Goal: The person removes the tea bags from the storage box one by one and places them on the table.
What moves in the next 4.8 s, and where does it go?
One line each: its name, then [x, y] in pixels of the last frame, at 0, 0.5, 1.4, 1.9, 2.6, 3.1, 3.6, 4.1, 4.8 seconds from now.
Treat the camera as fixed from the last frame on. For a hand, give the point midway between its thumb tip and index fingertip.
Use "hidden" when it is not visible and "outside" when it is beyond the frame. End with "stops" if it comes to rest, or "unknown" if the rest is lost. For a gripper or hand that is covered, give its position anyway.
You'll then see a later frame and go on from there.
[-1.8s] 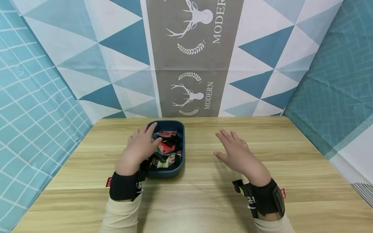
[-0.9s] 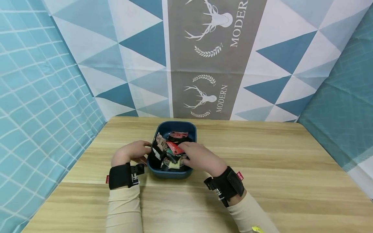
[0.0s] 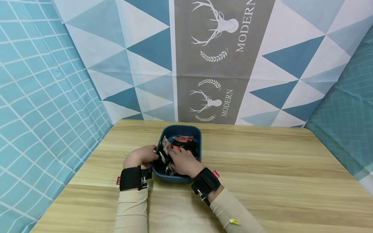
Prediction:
teal and black tea bag: hidden hidden [175, 150] [175, 143] [198, 126] [211, 132] [211, 135] [210, 139] [210, 140]
right hand: [165, 161] [168, 160] [171, 149] [172, 140] [197, 125] [210, 133] [210, 135] [209, 140] [207, 140]

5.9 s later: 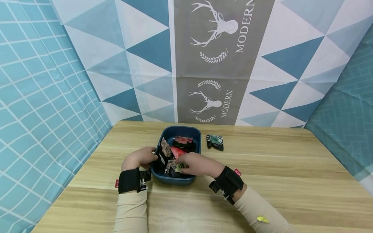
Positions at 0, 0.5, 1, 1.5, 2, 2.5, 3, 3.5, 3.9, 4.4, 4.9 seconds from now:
pale yellow and black tea bag: [180, 168] [179, 169] [178, 168] [177, 163] [178, 159] [183, 154] [199, 143] [221, 140] [229, 139] [229, 142] [230, 146]
right hand: [174, 170] [171, 173] [173, 170] [174, 164] [175, 160] [182, 155] [200, 144] [221, 141] [228, 141] [229, 144] [229, 146]

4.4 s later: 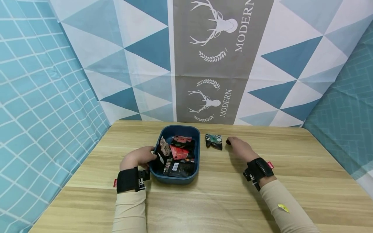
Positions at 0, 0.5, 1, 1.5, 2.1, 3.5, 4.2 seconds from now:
pale yellow and black tea bag: [228, 142] [229, 145] [226, 144] [238, 144] stops
right hand: [228, 143] [228, 145] [221, 144] [201, 146] [178, 169] [172, 170] [174, 161]

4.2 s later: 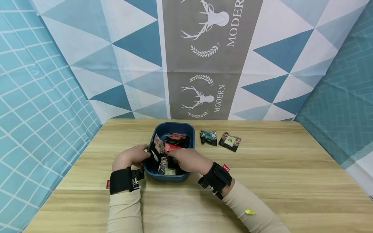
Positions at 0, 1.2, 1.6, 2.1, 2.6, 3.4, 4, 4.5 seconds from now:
white and black tea bag: [173, 162] [184, 141] [202, 136] [231, 134] [247, 136] [251, 139] stops
right hand: [168, 159] [181, 141] [198, 134] [228, 131] [247, 131] [253, 132] [253, 136] [248, 137]

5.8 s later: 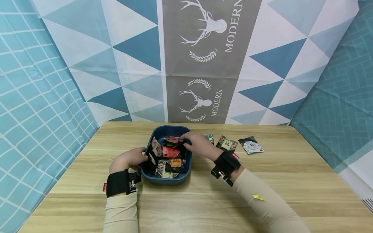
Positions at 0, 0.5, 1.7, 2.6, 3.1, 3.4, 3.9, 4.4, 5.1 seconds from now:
pinkish red and black tea bag: [173, 141] [171, 142] [171, 140] [178, 141] [197, 139] [214, 140] [234, 140] [256, 139] [268, 142]
right hand: [179, 143] [171, 143] [170, 139] [179, 141] [197, 140] [213, 141] [237, 143] [260, 141] [271, 146]

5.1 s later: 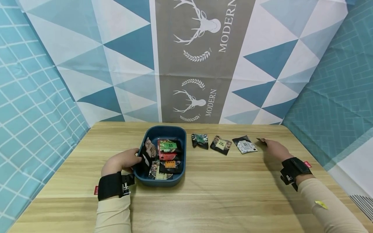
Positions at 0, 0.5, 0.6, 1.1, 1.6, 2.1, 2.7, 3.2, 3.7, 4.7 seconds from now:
right hand: [265, 145] [262, 146] [262, 146] [254, 147] [234, 144] [210, 143] [179, 147] [168, 149] [163, 149] [162, 146]

